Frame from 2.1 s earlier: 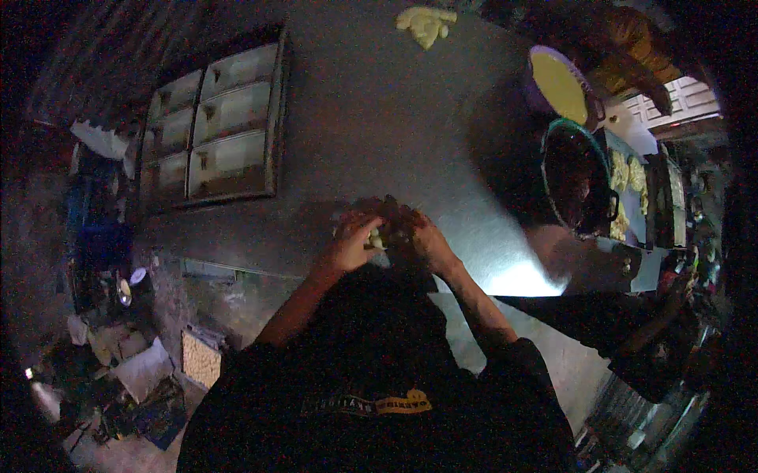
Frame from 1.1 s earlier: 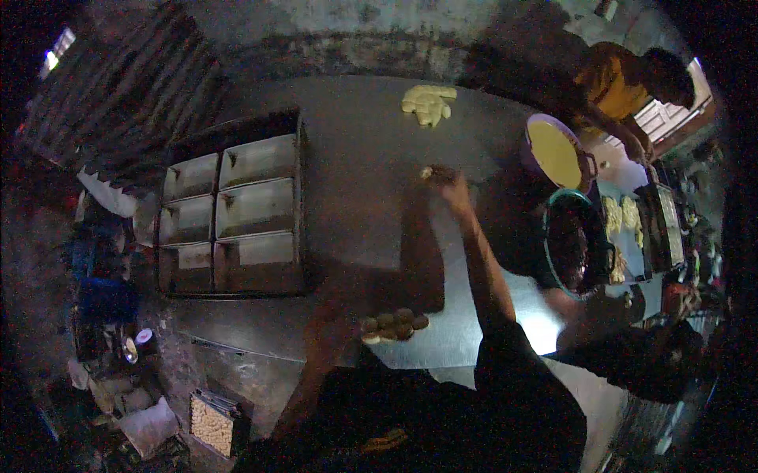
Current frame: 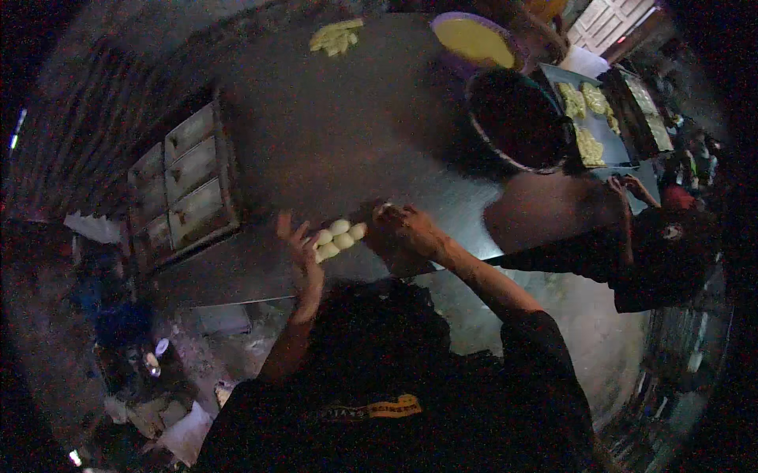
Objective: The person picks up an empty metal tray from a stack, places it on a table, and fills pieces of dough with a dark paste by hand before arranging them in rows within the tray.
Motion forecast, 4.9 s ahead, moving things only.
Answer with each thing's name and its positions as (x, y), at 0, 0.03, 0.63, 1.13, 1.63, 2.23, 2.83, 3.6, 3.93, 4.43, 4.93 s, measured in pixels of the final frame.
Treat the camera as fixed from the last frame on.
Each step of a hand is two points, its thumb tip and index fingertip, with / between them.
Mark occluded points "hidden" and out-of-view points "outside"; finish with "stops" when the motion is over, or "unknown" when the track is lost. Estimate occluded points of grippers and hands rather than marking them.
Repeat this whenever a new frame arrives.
cluster of filled dough balls: (336, 239) (336, 239) (336, 239) (336, 239) (336, 239) (336, 239) (336, 239) (336, 239) (327, 244) (324, 246) (188, 216)
small dough piece: (383, 210) (385, 214) (496, 153) (472, 137) (350, 208) (360, 242) (387, 237) (360, 234) (354, 226) hidden hidden
left hand: (312, 244)/(286, 216) (302, 248)/(281, 222) (309, 252)/(308, 229) (380, 232)/(381, 216) (348, 227)/(347, 219) (360, 243)/(360, 228) (377, 229)/(383, 220) (336, 246)/(321, 233) (322, 265)/(303, 237) (327, 250)/(314, 226) (155, 259)/(130, 256)
right hand: (392, 235)/(380, 222) (398, 233)/(386, 222) (493, 138)/(484, 123) (473, 128)/(466, 121) (369, 215)/(354, 198) (378, 241)/(378, 231) (404, 241)/(393, 227) (373, 229)/(359, 219) (359, 226)/(352, 217) (338, 245)/(328, 232) (196, 211)/(190, 204)

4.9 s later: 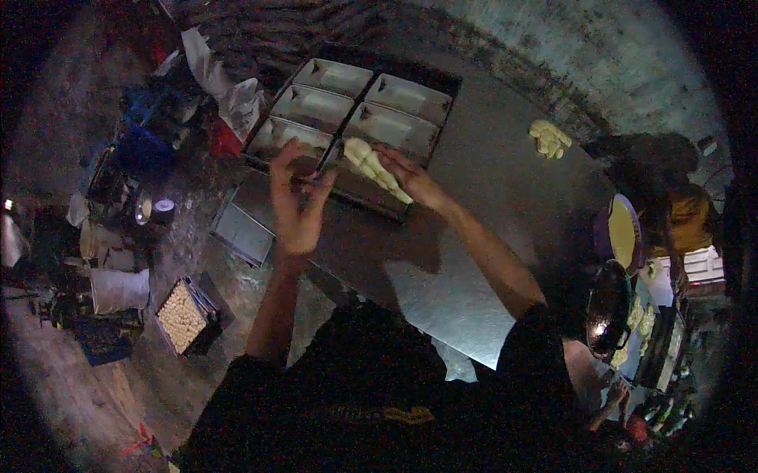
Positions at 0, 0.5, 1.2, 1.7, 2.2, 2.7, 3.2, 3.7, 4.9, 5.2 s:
segmented dough slab: (550, 138) (550, 138) (550, 138) (544, 145) (548, 184) (493, 265) stops
small dough piece: hidden hidden hidden hidden hidden hidden (482, 291) (534, 341) (584, 294) (589, 302)
left hand: (335, 179)/(305, 145) (338, 249)/(337, 240) (423, 271)/(423, 261) (426, 269)/(425, 259) (430, 259)/(430, 248) (438, 248)/(434, 241) (478, 288)/(485, 282) (536, 340)/(541, 332) (519, 334)/(512, 286) (513, 332)/(517, 311)
right hand: (382, 170)/(374, 154) (466, 141)/(469, 131) (561, 143)/(569, 140) (543, 138)/(543, 123) (541, 177)/(535, 165) (505, 256)/(513, 246) (480, 306)/(488, 300) (535, 352)/(551, 345) (585, 302)/(587, 293) (592, 299)/(589, 297)

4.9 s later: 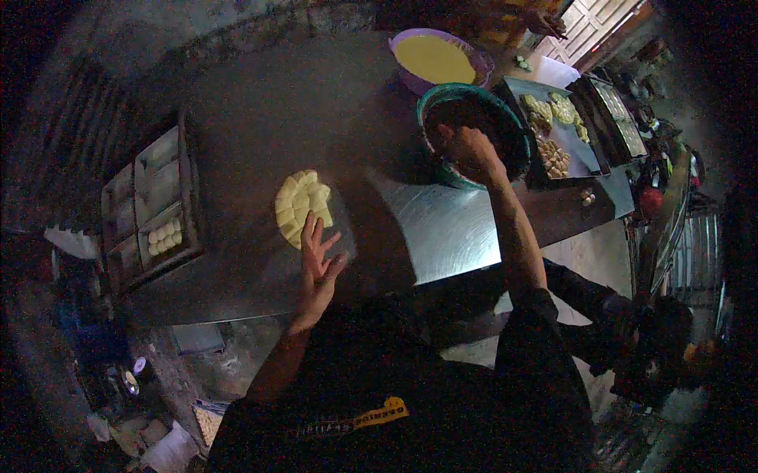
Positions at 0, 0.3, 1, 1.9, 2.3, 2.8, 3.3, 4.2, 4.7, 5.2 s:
small dough piece: (447, 142) (449, 145) (300, 245) (345, 261) (342, 280) (301, 285) (285, 283) stops
small dough piece: hidden hidden hidden hidden hidden hidden (316, 229) (367, 294) (457, 147) (455, 154)
left hand: (344, 253)/(313, 214) (341, 256)/(340, 230) (299, 253)/(294, 236) (333, 255)/(344, 251) (346, 283)/(345, 261) (282, 271)/(285, 253) (267, 254)/(264, 235) (381, 323)/(399, 276) (370, 255)/(333, 209) (345, 260)/(329, 227)
right hand: (452, 147)/(447, 138) (445, 140)/(445, 140) (321, 257)/(300, 234) (360, 267)/(346, 246) (346, 283)/(343, 273) (310, 299)/(293, 281) (319, 247)/(319, 232) (371, 297)/(365, 290) (454, 148)/(455, 139) (459, 152)/(452, 137)

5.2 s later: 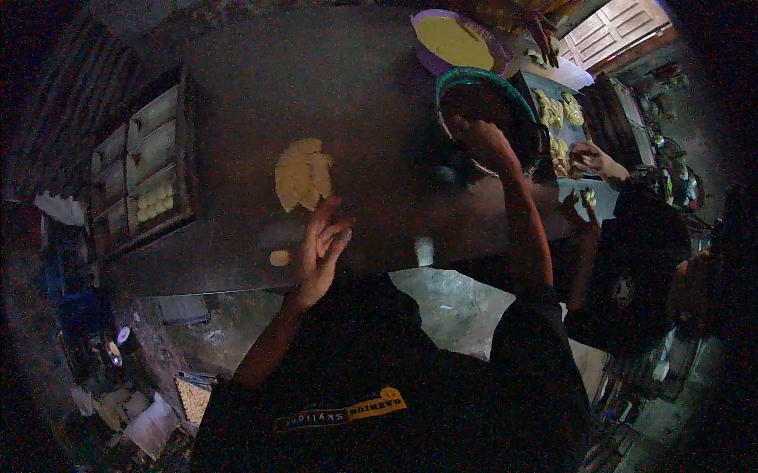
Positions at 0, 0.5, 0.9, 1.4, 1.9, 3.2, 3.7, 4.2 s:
small dough piece: (459, 136) (299, 219) (270, 243) (288, 260) (322, 254) (275, 258) stops
small dough piece: hidden hidden hidden hidden hidden hidden (315, 189) (378, 237)
left hand: (343, 235)/(327, 200) (294, 223)/(301, 211) (279, 237)/(281, 224) (305, 260)/(306, 245) (322, 244)/(337, 235) (290, 264)/(280, 232) (306, 195)/(317, 180) (390, 235)/(393, 214)
right hand: (463, 135)/(458, 119) (322, 204)/(322, 198) (307, 245)/(280, 220) (323, 256)/(322, 246) (350, 260)/(339, 245) (299, 242)/(291, 224) (320, 208)/(317, 195) (375, 231)/(375, 218)

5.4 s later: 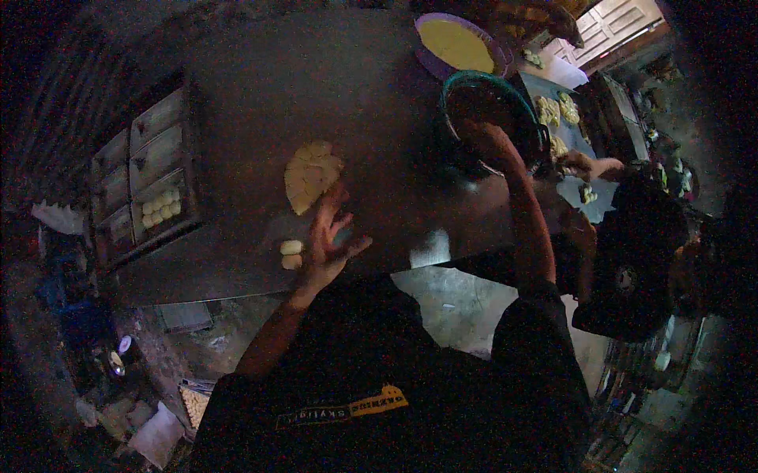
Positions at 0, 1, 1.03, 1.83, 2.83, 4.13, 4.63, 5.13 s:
small dough piece: (465, 138) (301, 234) (303, 235) (373, 231) (301, 271) (306, 258) (321, 255) (321, 255)
small dough piece: hidden hidden hidden hidden hidden (304, 188) (422, 236) (480, 139)
left hand: (371, 241)/(343, 186) (309, 221)/(317, 211) (311, 221)/(320, 214) (357, 222)/(368, 219) (303, 256)/(306, 246) (307, 194)/(314, 181) (441, 262)/(447, 225) (408, 238)/(375, 185)
right hand: (469, 134)/(469, 125) (344, 240)/(322, 220) (347, 245)/(324, 227) (387, 234)/(377, 215) (322, 280)/(310, 258) (334, 252)/(333, 240) (421, 240)/(415, 231) (477, 138)/(480, 125)

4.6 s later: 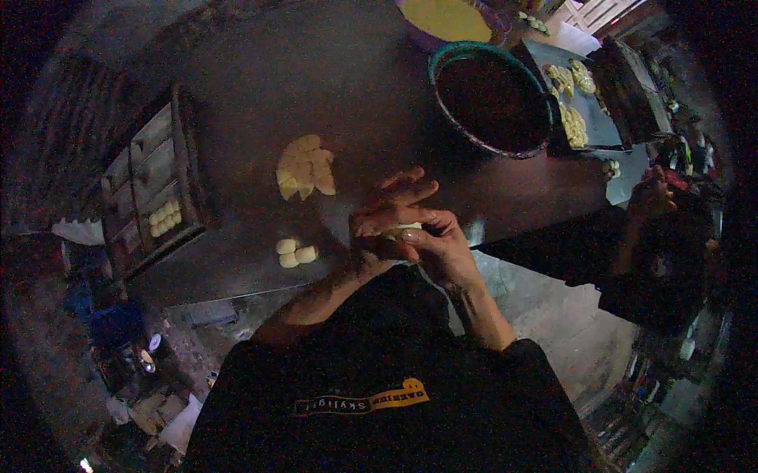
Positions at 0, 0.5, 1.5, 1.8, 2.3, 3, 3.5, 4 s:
small dough piece: (404, 229) (476, 115) (313, 216) (301, 205) (315, 224) (344, 223) (323, 261) (297, 243)
left hand: (423, 259)/(431, 216) (391, 232)/(357, 178) (301, 213)/(315, 202) (309, 213)/(308, 198) (315, 212)/(321, 201) (324, 211)/(344, 211) (338, 264)/(339, 251) (285, 237)/(294, 231)
right hand: (405, 234)/(399, 223) (471, 113)/(474, 99) (330, 185)/(323, 190) (324, 205)/(303, 174) (345, 234)/(325, 219) (361, 223)/(351, 207) (338, 261)/(332, 251) (318, 249)/(305, 232)

